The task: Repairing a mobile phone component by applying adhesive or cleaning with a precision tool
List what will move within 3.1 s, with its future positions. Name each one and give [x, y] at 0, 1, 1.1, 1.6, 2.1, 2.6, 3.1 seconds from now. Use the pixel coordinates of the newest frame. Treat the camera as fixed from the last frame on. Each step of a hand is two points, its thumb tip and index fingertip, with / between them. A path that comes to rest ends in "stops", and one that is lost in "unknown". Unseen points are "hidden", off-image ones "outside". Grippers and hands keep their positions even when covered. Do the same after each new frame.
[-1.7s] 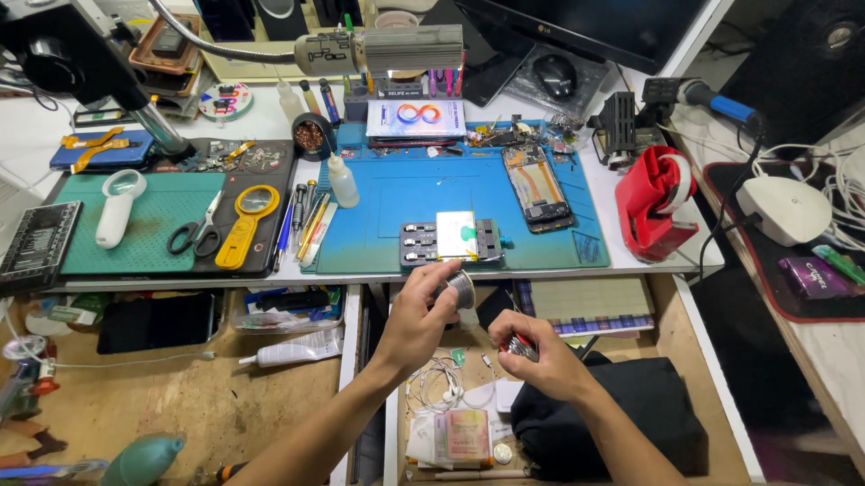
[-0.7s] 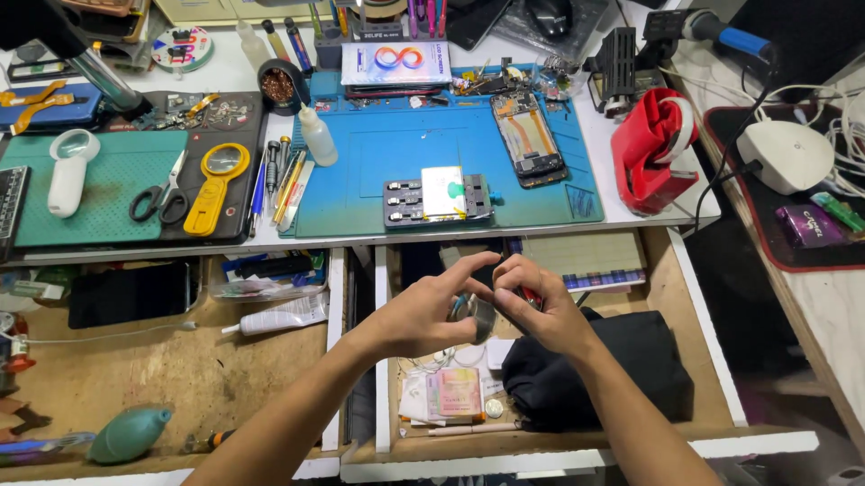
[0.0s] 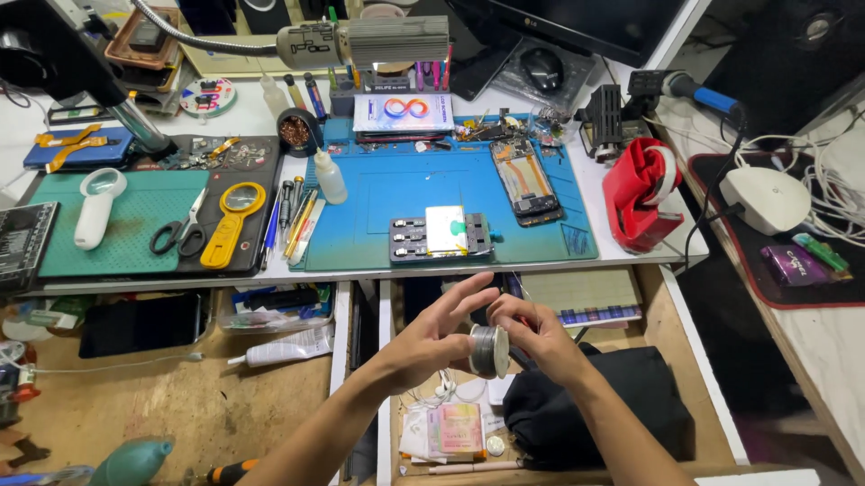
silver solder wire spool: [489, 351] [456, 295] [455, 293] [464, 298] [474, 323] [482, 340] [445, 357]
red solder wire spool: [522, 324] [506, 331] [505, 331] [509, 338] [518, 330] [521, 324] [528, 319]
left hand: [471, 346]/[493, 272] [440, 291]/[454, 267] [442, 287]/[455, 266] [458, 292]/[466, 270] [473, 318]/[484, 292] [486, 338]/[500, 299] [447, 367]/[458, 313]
right hand: [496, 314]/[497, 331] [481, 327]/[487, 340] [480, 330]/[483, 342] [479, 335]/[481, 344] [491, 324]/[492, 329] [499, 323]/[498, 321] [502, 313]/[497, 314]

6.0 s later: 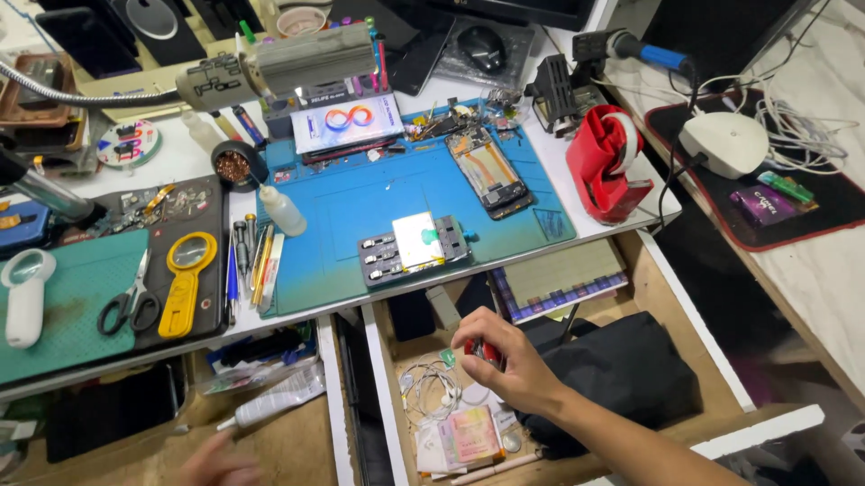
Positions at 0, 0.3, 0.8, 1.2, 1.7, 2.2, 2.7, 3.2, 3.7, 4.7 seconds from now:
red solder wire spool: [484, 352] [481, 320] [479, 324] [474, 323] [472, 337] [493, 317] [502, 357] [497, 382] [455, 354] [325, 291]
left hand: [289, 403]/[315, 430] [485, 337]/[469, 294] [474, 333]/[458, 300] [457, 327]/[461, 318] [438, 325]/[447, 325] [389, 328]/[355, 297] [503, 386]/[506, 325] [500, 391]/[509, 360] [459, 356]/[446, 321] [353, 299]/[324, 270]
right hand: [463, 358]/[454, 351] [493, 323]/[468, 285] [485, 316]/[472, 304] [484, 320]/[474, 306] [485, 318]/[472, 311] [499, 302]/[485, 295] [491, 336]/[478, 291] [486, 371]/[476, 283] [476, 345]/[452, 334] [509, 285]/[466, 309]

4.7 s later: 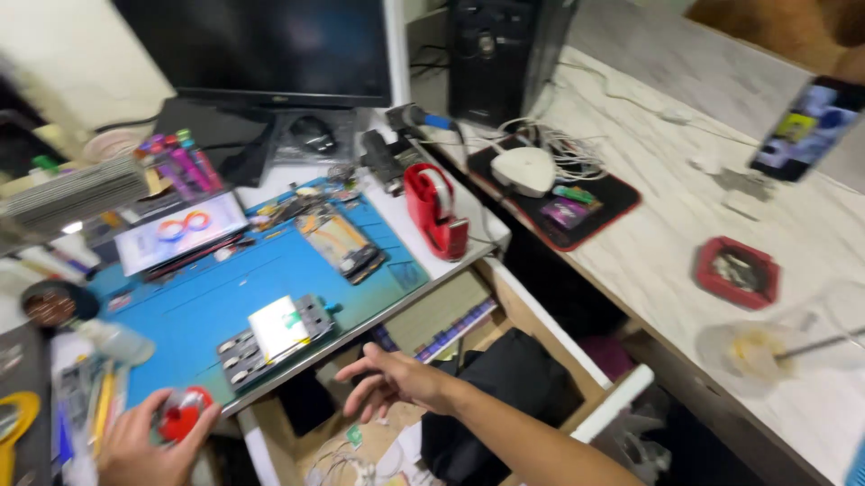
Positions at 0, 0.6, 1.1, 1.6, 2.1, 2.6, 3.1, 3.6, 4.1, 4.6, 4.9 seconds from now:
red solder wire spool: [182, 414] [200, 401] stops
yellowish flux syringe: [25, 273] [25, 273] [25, 273] [25, 273] [25, 273] [25, 273] [25, 273] [25, 273] [12, 320] outside hidden
left hand: [219, 412]/[179, 391] [229, 404]/[203, 374] [275, 396]/[274, 382] unknown
right hand: [368, 346]/[339, 381] [369, 356]/[343, 388] [363, 359]/[341, 379] [364, 368]/[348, 368] [392, 257]/[386, 251] [392, 261]/[398, 229] [364, 350]/[356, 302] [374, 365]/[357, 300] [380, 371]/[361, 309] [381, 339]/[365, 282] outside

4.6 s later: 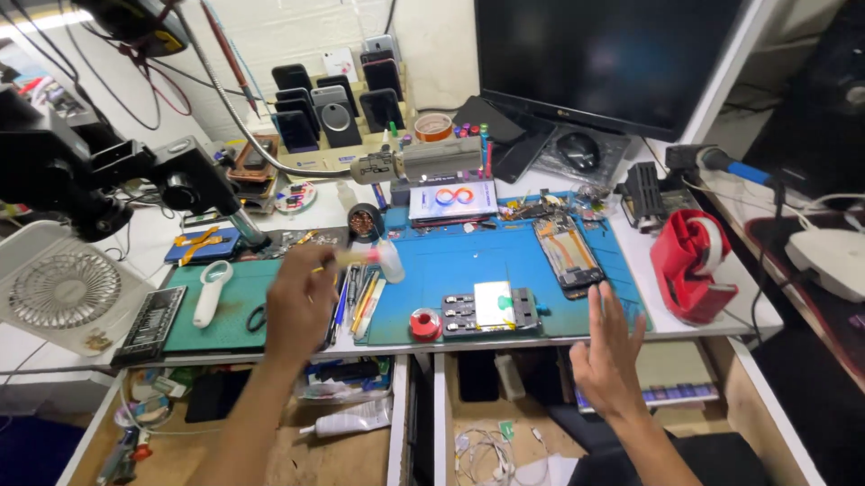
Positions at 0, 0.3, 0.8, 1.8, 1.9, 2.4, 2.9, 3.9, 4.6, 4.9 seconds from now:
yellowish flux syringe: [351, 257] hidden hidden [558, 365] [560, 362] [554, 353] [557, 358] [549, 350] [512, 411] [510, 410]
left hand: [340, 268]/[343, 255] [516, 436]/[529, 434] [511, 398]/[485, 398] [388, 314]/[389, 301] [394, 319]/[392, 308] [342, 289]/[339, 295] [337, 260]/[334, 263] [514, 403]/[516, 389] [522, 425]/[529, 433] [520, 427]/[527, 445]
right hand: [577, 349]/[587, 291] [498, 472]/outside [503, 411]/[501, 394] [532, 372]/[531, 352] [542, 371]/[544, 347] [540, 349]/[547, 341] [541, 341]/[548, 337] [545, 353]/[543, 330] [492, 420]/[493, 419] [490, 419]/[490, 415]

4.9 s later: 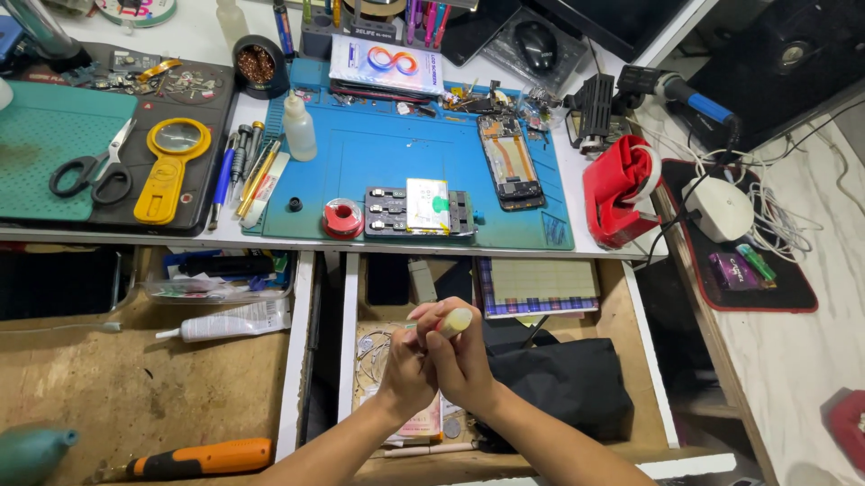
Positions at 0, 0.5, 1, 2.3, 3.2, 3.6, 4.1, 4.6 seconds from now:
yellowish flux syringe: [454, 323] [452, 322] [450, 322] [483, 264] [474, 262] stops
curved metal tweezers: hidden hidden hidden [321, 276] [414, 252] [402, 280] [377, 276] [389, 276]
left hand: [448, 336]/[449, 352] [443, 334]/[453, 320] [447, 338]/[454, 311] [403, 414]/[333, 223] [413, 274]/[415, 256] [384, 306]/[406, 246] [376, 274]/[399, 258] [411, 274]/[416, 259]
right hand: [433, 332]/[428, 327] [430, 335]/[425, 322] [430, 334]/[425, 325] [472, 263]/[471, 252] [465, 272]/[462, 251] stops

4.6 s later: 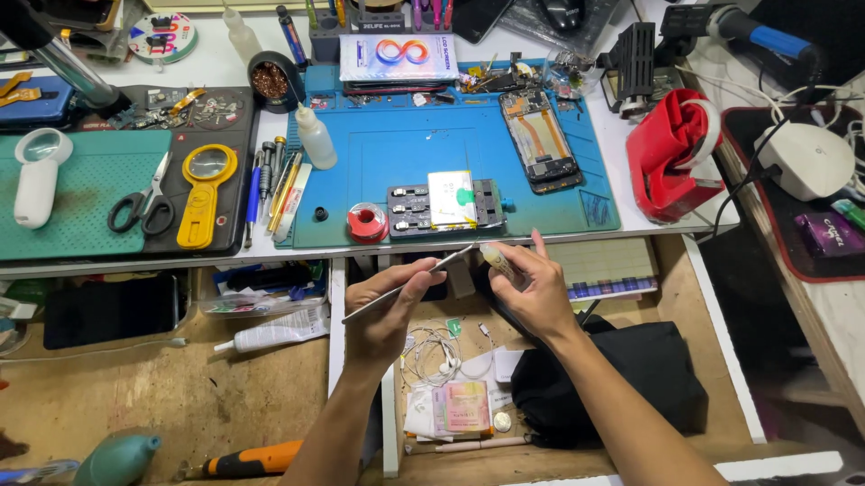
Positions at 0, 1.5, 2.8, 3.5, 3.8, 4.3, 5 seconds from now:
left hand: [429, 279]/[433, 263] [428, 275]/[436, 269] [428, 274]/[435, 270] [431, 278]/[439, 274] [430, 274]/[438, 271] [422, 267]/[432, 267] [415, 263]/[425, 263]

